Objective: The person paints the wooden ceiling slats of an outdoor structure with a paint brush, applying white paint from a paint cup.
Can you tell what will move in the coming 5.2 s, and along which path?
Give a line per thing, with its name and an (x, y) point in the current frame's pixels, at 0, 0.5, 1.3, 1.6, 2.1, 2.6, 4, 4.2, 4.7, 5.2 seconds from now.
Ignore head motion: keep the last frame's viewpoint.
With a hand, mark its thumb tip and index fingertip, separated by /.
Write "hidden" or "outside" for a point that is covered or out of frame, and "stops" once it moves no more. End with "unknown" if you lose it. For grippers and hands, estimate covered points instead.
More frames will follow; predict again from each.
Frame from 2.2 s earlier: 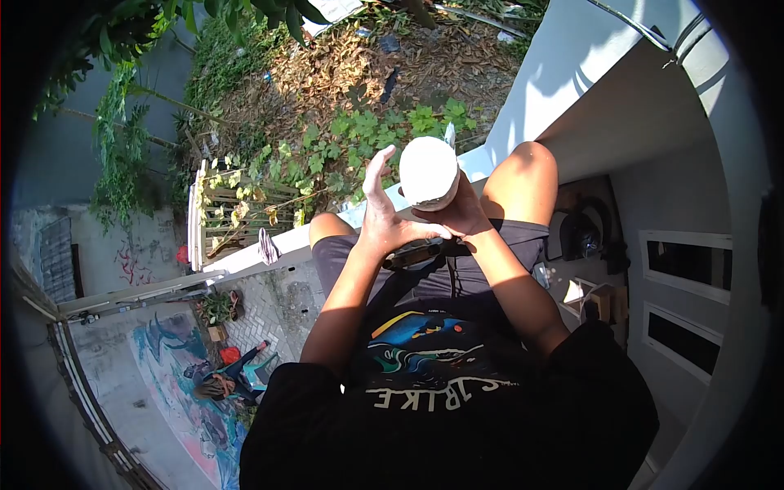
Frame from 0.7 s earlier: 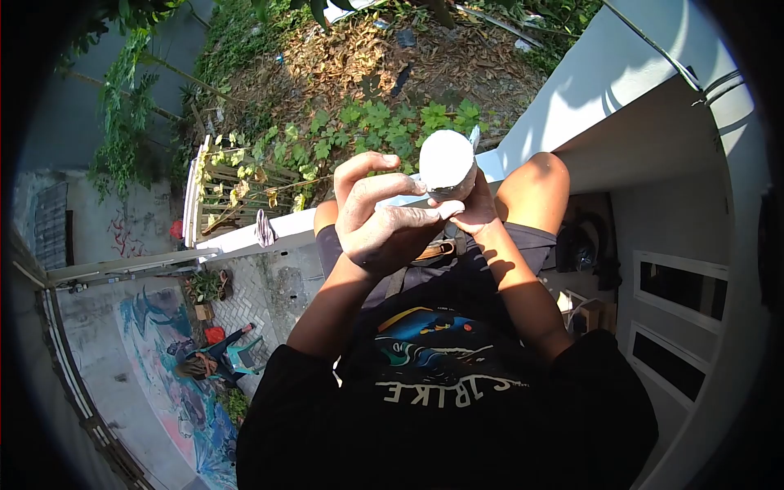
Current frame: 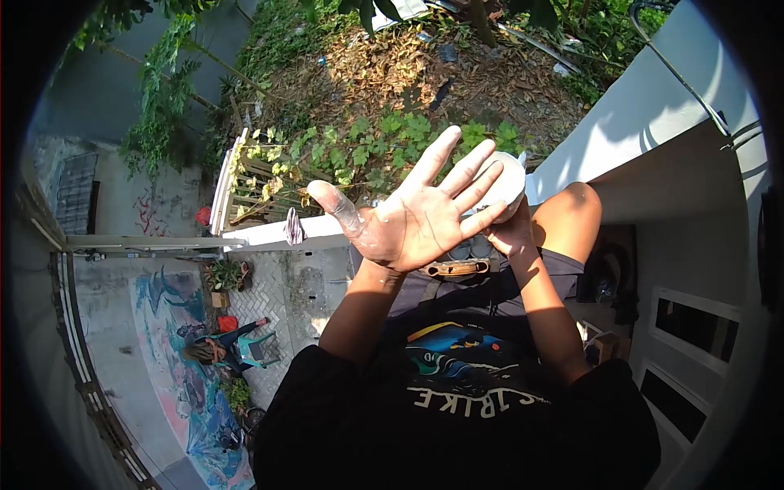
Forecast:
white paint cup: (505, 184) (496, 187) (497, 188) (498, 189) (491, 189) (489, 199) (456, 198) (448, 196) (449, 199) (456, 201)
paint brush with yellow and purple handle: (523, 160) (523, 162) (523, 160) (523, 159) (514, 159) (505, 158) (512, 187) (513, 187) (558, 183) (506, 206)
left hand: (308, 185)/(459, 127) (364, 154)/(411, 167) (467, 210)/(436, 153) (477, 244)/(433, 145) (492, 235)/(474, 173) (487, 234)/(465, 180) (475, 226)/(430, 178) (470, 222)/(418, 176) (469, 224)/(411, 174) (475, 228)/(431, 176)
right hand: (522, 182)/(488, 173) (520, 183)/(486, 178) (521, 184)/(487, 178) (521, 183)/(488, 174) (509, 182)/(479, 180) (501, 188)/(474, 186) (501, 197)/(498, 207) (515, 209)/(512, 201) (599, 210)/(603, 187) (544, 205)/(542, 185)

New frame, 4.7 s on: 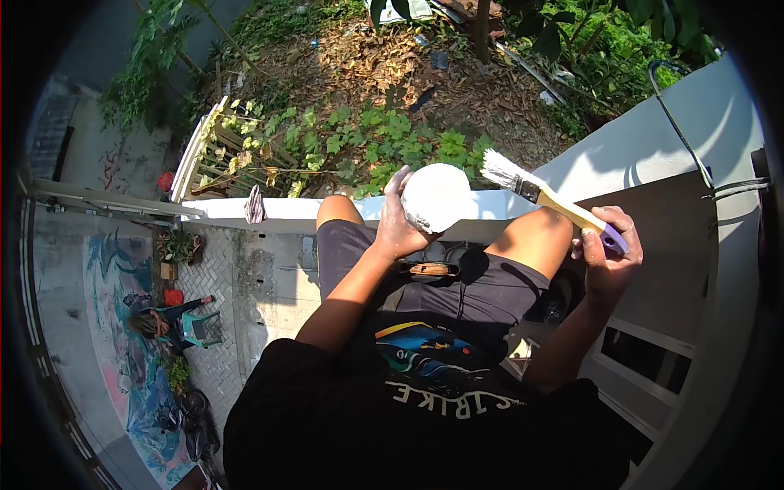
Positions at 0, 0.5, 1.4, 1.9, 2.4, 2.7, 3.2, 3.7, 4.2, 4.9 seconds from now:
white paint cup: (436, 198) (443, 201) (441, 205) (477, 247) (484, 265) (486, 260) (476, 215) (474, 196) (466, 189) (439, 172)
paint brush with yellow and purple handle: (551, 200) (507, 211) (467, 198) (510, 298) (519, 324) (518, 317) (551, 232) (543, 194) (560, 190) (534, 177)
left hand: (451, 225)/(403, 166) (456, 230)/(424, 172) (452, 224)/(419, 174) (472, 265)/(448, 181) (471, 260)/(455, 178) (479, 265)/(460, 182) (470, 247)/(444, 167) (462, 236)/(440, 162) (459, 231)/(429, 160) (455, 219)/(417, 157)
right hand: (585, 230)/(593, 210) (543, 216)/(545, 198) (474, 207)/(475, 179) (501, 364)/(512, 379) (532, 379)/(548, 362) (523, 381)/(558, 359) (579, 253)/(604, 219) (559, 212)/(571, 204) (596, 208)/(612, 190) (568, 189)/(588, 174)

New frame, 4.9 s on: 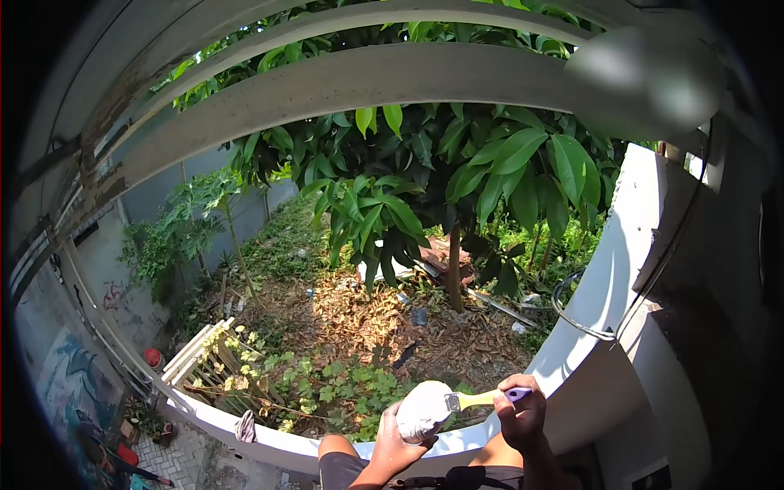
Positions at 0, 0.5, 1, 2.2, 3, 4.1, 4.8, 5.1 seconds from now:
white paint cup: (424, 410) (415, 408) (421, 402) (494, 386) (481, 398) (471, 398) stops
paint brush with yellow and purple handle: (475, 399) (471, 400) (487, 398) hidden hidden outside (607, 11) (615, 3)
left hand: (436, 437)/(409, 403) (433, 439)/(406, 400) (436, 436)/(410, 395) (499, 425)/(486, 385) (487, 433)/(468, 392) (479, 432)/(459, 395) stops

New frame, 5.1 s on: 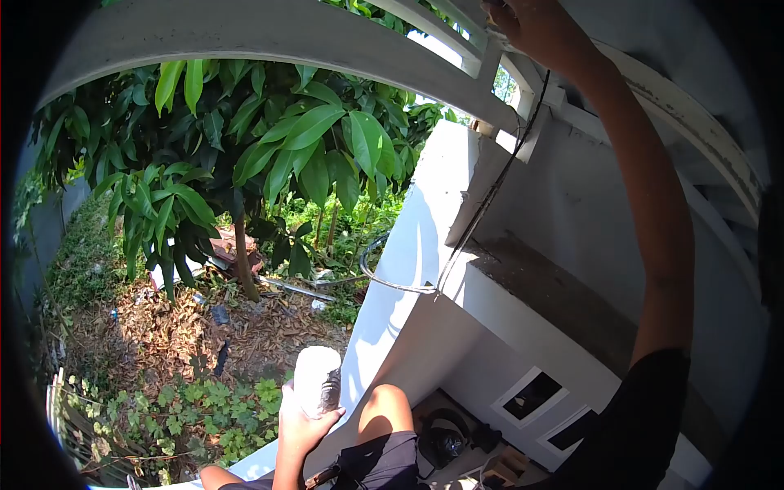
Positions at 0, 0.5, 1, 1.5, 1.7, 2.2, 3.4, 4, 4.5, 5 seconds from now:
paint brush with yellow and purple handle: (492, 7) (508, 41) (532, 37) (515, 23) (515, 9) (469, 16) (498, 3) outside (479, 0) (514, 10)
right hand: (491, 6)/(501, 4) (523, 31)/(530, 27) (544, 38)/(548, 34) (527, 2)/outside outside (487, 17)/(488, 9) outside outside (493, 11)/(495, 2) (514, 23)/(509, 3)

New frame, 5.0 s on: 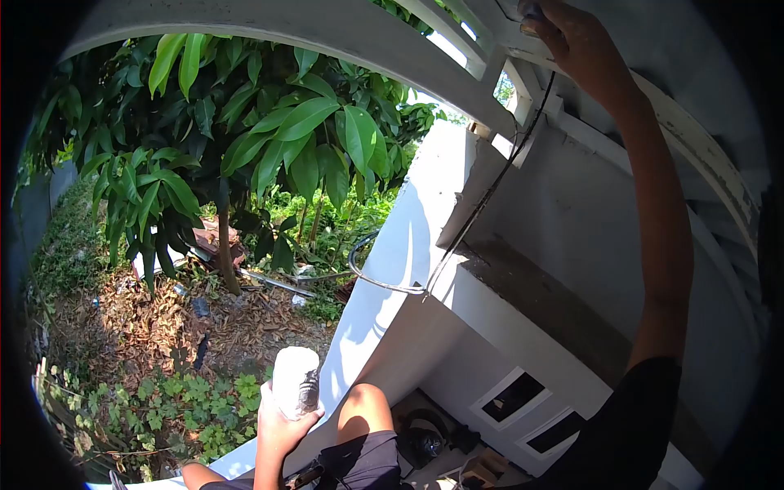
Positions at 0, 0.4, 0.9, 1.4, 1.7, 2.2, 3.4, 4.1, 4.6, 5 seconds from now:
paint brush with yellow and purple handle: (529, 17) (499, 76) (515, 63) (487, 83) (498, 89) (533, 83) (520, 93) (523, 91) (534, 90) (549, 97)
right hand: (528, 29)/(525, 10) (512, 83)/(500, 67) (510, 95)/(495, 75) (500, 101)/(481, 82) (506, 108)/(486, 89) (529, 114)/(523, 92) (519, 128)/(514, 114) (523, 120)/(521, 110) (527, 120)/(525, 107) (542, 128)/(539, 116)

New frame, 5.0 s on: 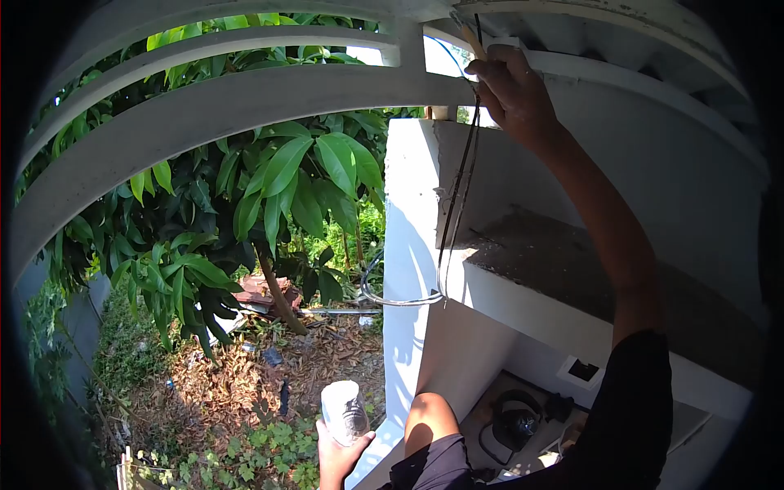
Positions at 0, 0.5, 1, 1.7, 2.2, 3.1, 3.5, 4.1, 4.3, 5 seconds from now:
paint brush with yellow and purple handle: (474, 44) (512, 44) (502, 60) (499, 48) (519, 47) (514, 45) (534, 58) (537, 59) (570, 51) (549, 74)
left hand: (374, 435)/(334, 419) (370, 438)/(334, 422) (369, 437)/(333, 420) (372, 441)/(336, 422) (371, 439)/(336, 421) (366, 437)/(328, 418) (373, 434)/(341, 404) (404, 430)/(361, 396) (406, 428)/(359, 397) (393, 419)/(356, 393)
right hand: (486, 82)/(471, 72) (505, 88)/(496, 75) (504, 104)/(500, 89) (507, 82)/(497, 71) (516, 96)/(509, 81) (522, 86)/(514, 69) (553, 99)/(543, 87) (558, 97)/(550, 84) (576, 83)/(570, 70) (579, 114)/(562, 99)

